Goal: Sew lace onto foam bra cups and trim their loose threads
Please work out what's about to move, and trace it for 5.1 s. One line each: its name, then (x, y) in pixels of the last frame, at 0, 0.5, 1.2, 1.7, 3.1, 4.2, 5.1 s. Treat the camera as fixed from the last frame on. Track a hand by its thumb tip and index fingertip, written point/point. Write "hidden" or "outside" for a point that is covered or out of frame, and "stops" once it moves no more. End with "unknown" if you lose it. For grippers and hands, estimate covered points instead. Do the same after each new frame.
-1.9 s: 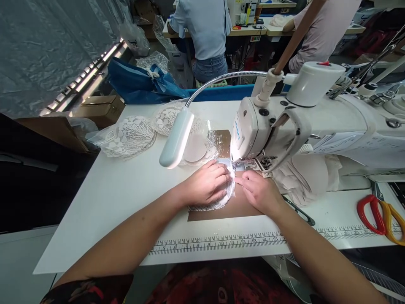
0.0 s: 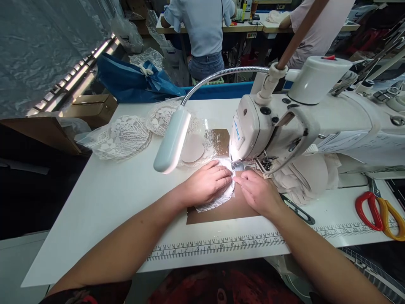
lace-covered foam bra cup: (216, 186) (214, 185) (214, 184) (217, 185) (214, 171) stops
left hand: (227, 186)/(234, 182) (226, 186)/(224, 186) (223, 184)/(227, 184) (228, 184)/(229, 179) (223, 185)/(230, 182) (226, 189)/(233, 176) (225, 190)/(227, 187)
right hand: (245, 183)/(233, 180) (243, 185)/(232, 183) (242, 182)/(232, 178) (243, 179)/(233, 174) (245, 183)/(231, 176) (245, 181)/(234, 176) (246, 191)/(235, 193)

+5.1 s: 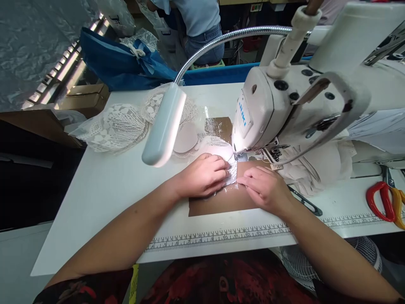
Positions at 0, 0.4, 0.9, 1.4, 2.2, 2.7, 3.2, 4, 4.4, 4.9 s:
lace-covered foam bra cup: (217, 163) (217, 162) (218, 162) (217, 163) (217, 163) (215, 159) (212, 152) (221, 177) stops
left hand: (227, 182)/(229, 178) (227, 185)/(233, 182) (228, 187)/(236, 183) (229, 188)/(237, 183) (231, 178)/(235, 170) (228, 173)/(235, 164) (222, 168)/(234, 162) unknown
right hand: (250, 182)/(238, 184) (247, 185)/(236, 186) (249, 186)/(238, 187) (252, 185)/(239, 184) (247, 186)/(239, 188) (248, 179)/(238, 177) (251, 172)/(238, 166) (252, 174)/(242, 170) (244, 184)/(241, 184) (243, 188)/(243, 188)

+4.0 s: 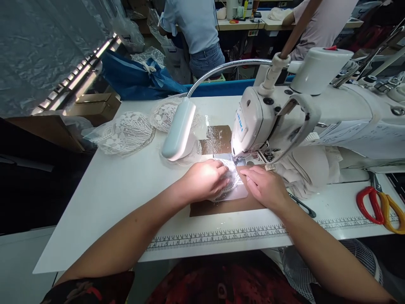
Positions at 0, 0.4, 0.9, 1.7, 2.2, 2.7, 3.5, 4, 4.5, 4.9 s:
lace-covered foam bra cup: (221, 180) (219, 179) (219, 177) (219, 176) (216, 174) (213, 166) (207, 156) (218, 195) (214, 197) (215, 208)
black thread snips: (302, 206) (302, 206) (302, 206) (302, 206) (302, 206) (302, 206) (302, 206) (295, 201) (287, 197) (278, 200)
right hand: (250, 177)/(240, 173) (242, 186)/(240, 186) (241, 190)/(242, 190) (241, 189)/(240, 188) (241, 189)/(240, 189) (241, 184)/(237, 180) (238, 180)/(233, 171) (286, 202)/(277, 191) (296, 202)/(284, 191) (281, 206)/(267, 194)

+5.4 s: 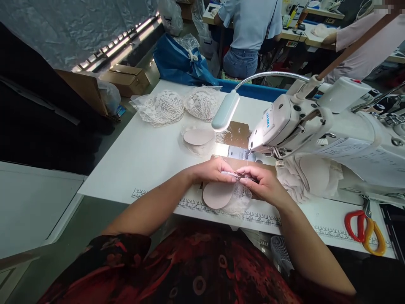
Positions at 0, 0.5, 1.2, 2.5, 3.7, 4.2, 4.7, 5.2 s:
lace-covered foam bra cup: (223, 194) (224, 192) (229, 195) (234, 201) (251, 209) (247, 200) stops
lace-covered foam bra cup: (199, 138) (199, 138) (199, 138) (199, 138) (212, 177) (211, 185) (212, 189) (213, 189)
black thread snips: (244, 177) (242, 175) (250, 172) (241, 177) (239, 169) (240, 166) (237, 171) (241, 168)
left hand: (239, 182)/(231, 187) (239, 183)/(230, 187) (225, 175)/(234, 165) (239, 179)/(234, 181) (224, 162)/(226, 158) (232, 173)/(226, 174) (233, 176)/(223, 179) (234, 177)/(225, 180)
right hand: (241, 180)/(235, 173) (238, 177)/(235, 176) (236, 179)/(241, 176) (237, 179)/(234, 178) (228, 171)/(232, 176) (235, 168)/(232, 164) (233, 176)/(231, 171) (233, 171)/(232, 169)

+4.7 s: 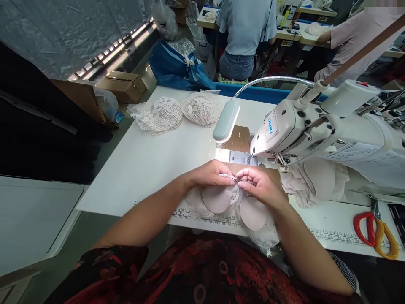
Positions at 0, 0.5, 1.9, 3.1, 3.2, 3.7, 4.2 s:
lace-covered foam bra cup: (254, 213) (254, 213) (254, 213) (254, 213) (254, 213) (254, 213) (259, 221)
lace-covered foam bra cup: (216, 198) (219, 197) (218, 189) (218, 193) (221, 192) (220, 191) (221, 196)
black thread snips: (240, 179) (245, 176) (249, 179) (242, 176) (247, 173) (240, 175) (245, 170)
left hand: (237, 185)/(226, 187) (238, 185)/(228, 188) (212, 180)/(210, 179) (234, 179)/(230, 177) (235, 179)/(230, 178) (235, 177)/(231, 180) (236, 179)/(231, 183)
right hand: (237, 184)/(235, 178) (237, 179)/(235, 177) (248, 178)/(247, 182) (234, 177)/(235, 178) (237, 175)/(236, 175) (238, 178)/(235, 174) (243, 173)/(241, 174)

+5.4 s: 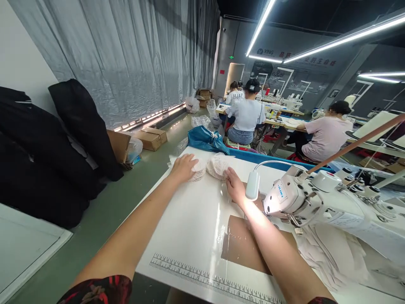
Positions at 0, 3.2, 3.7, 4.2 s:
right hand: (227, 177)/(221, 170) (316, 288)/(310, 268) unknown

